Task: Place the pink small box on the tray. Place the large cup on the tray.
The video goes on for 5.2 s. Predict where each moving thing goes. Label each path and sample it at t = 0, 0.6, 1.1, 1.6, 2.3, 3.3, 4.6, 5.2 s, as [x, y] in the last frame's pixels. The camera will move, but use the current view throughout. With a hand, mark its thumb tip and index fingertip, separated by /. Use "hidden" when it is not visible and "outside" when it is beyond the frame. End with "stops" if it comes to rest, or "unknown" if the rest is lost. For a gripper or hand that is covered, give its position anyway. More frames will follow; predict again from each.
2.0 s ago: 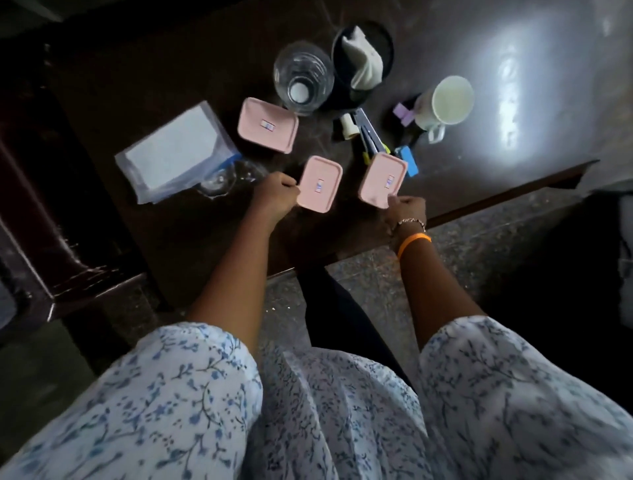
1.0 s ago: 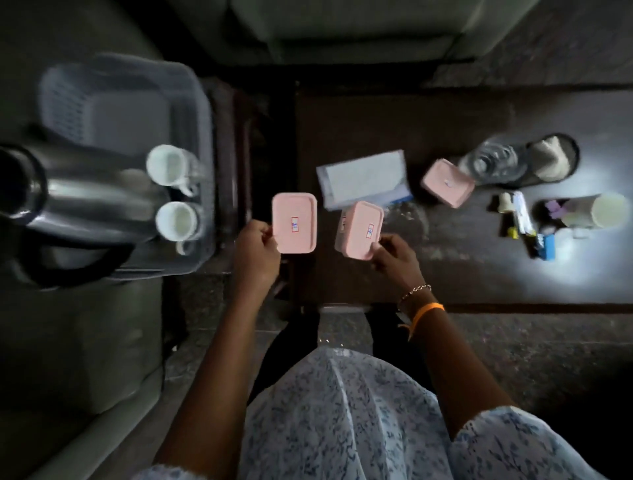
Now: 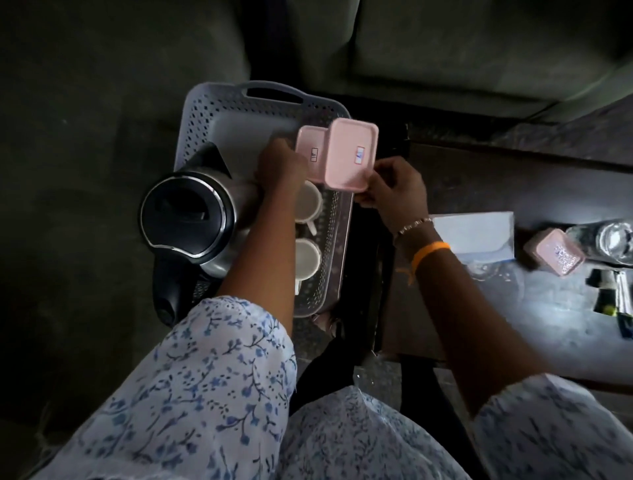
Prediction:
small pink lidded box: [313, 153] [337, 162] [362, 171] stops
small pink lidded box: [351, 155] [320, 148] [321, 141] stops
small pink lidded box: [557, 251] [557, 251] [557, 251] [557, 251] [556, 255] [332, 178] [271, 136] [272, 153]
large white mug: outside outside outside outside outside [462, 264] [364, 152] [203, 131]
left hand: [288, 154]/[289, 148] [315, 166]/[315, 150] [509, 295]/[514, 295] [574, 289]/[558, 285] [557, 277]/[546, 275] [317, 214]/[310, 210] [277, 160]/[254, 151] [293, 257]/[290, 228]
right hand: [368, 174]/[368, 172] [377, 202]/[365, 200] [535, 314]/[518, 305] outside outside [474, 283]/[473, 306] [376, 180]/[381, 204] [226, 132]/[238, 140]

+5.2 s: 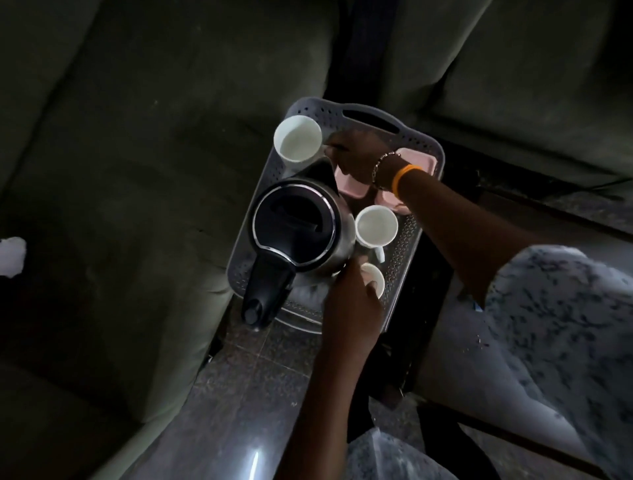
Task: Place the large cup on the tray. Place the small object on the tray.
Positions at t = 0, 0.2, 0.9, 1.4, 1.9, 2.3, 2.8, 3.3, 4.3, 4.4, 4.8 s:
large white mug: [299, 141] [303, 146] [310, 147] stops
small cream glue stick: outside outside outside outside outside outside outside [511, 317] [398, 254] [398, 254] [399, 245]
grey and yellow stapler: outside outside outside outside outside outside outside [556, 340] [378, 134] [375, 137] [395, 145]
left hand: [368, 282]/[368, 252] [365, 282]/[369, 258] [485, 331]/[507, 329] [543, 358]/[535, 342] [613, 384]/[606, 370] outside outside [529, 325]/[516, 308] [399, 258]/[399, 239] [395, 258]/[399, 237] [395, 248]/[400, 228]
right hand: [325, 147]/[330, 157] [331, 152]/[328, 154] [511, 302]/[489, 295] [608, 398]/[584, 389] outside outside outside [573, 334]/[568, 353] [389, 115]/[395, 121] [385, 118]/[396, 121] [403, 126]/[419, 120]

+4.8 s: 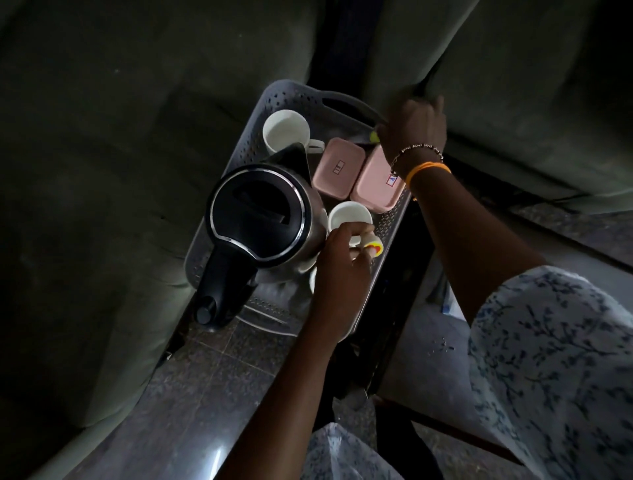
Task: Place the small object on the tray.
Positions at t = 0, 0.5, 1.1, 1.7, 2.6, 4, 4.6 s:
small cream glue stick: [372, 244] [375, 196] [318, 136] stops
small blue stapler: [630, 436] [630, 436] [630, 436] [630, 436] [625, 429] [410, 266] [347, 129]
small purple plastic piece: outside outside outside outside hidden [362, 281] [360, 265]
left hand: [368, 247]/[374, 226] [375, 191]/[389, 198] [377, 225]/[387, 219] [461, 298]/[479, 300] [629, 428]/outside [379, 294]/[383, 299] [365, 268]/[373, 270]
right hand: [383, 121]/[400, 116] [381, 203]/[365, 177] [358, 103]/[353, 105] [505, 307]/[493, 297] [632, 442]/outside [422, 274]/[410, 248] [368, 127]/[350, 113]

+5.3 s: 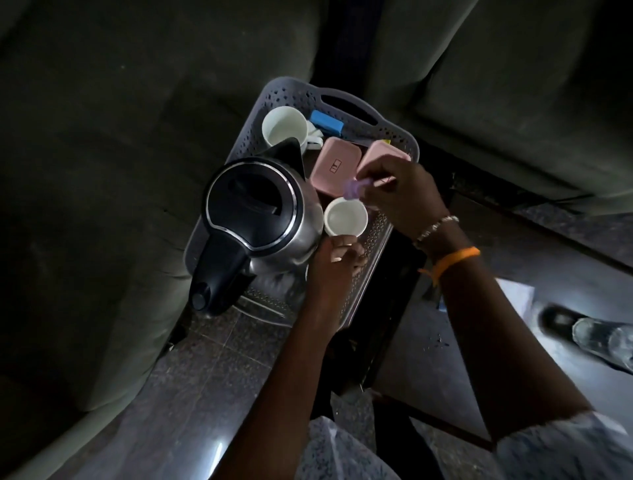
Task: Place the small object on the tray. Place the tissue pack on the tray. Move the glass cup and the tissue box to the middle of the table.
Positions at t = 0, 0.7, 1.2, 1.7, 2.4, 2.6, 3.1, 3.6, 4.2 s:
small purple plastic piece: [357, 187] [331, 185] [316, 184] [316, 184] [316, 184] hidden hidden hidden hidden
tissue pack in clear plastic: [506, 299] [506, 299] [506, 299] [485, 301] [491, 247] [417, 177] [326, 137] [326, 137] hidden
left hand: [358, 246]/[358, 240] [366, 261]/[372, 260] [459, 336]/[461, 334] [461, 308]/[442, 290] [378, 281]/[389, 285] [356, 271]/[366, 272] [354, 264]/[359, 265] [446, 330]/[451, 329] outside/[626, 380]
right hand: [360, 188]/[358, 181] [386, 232]/[374, 222] [503, 351]/[496, 338] [511, 320]/[518, 313] [533, 286]/[541, 270] [460, 232]/[465, 203] [399, 200]/[390, 188] [493, 347]/[484, 338] outside

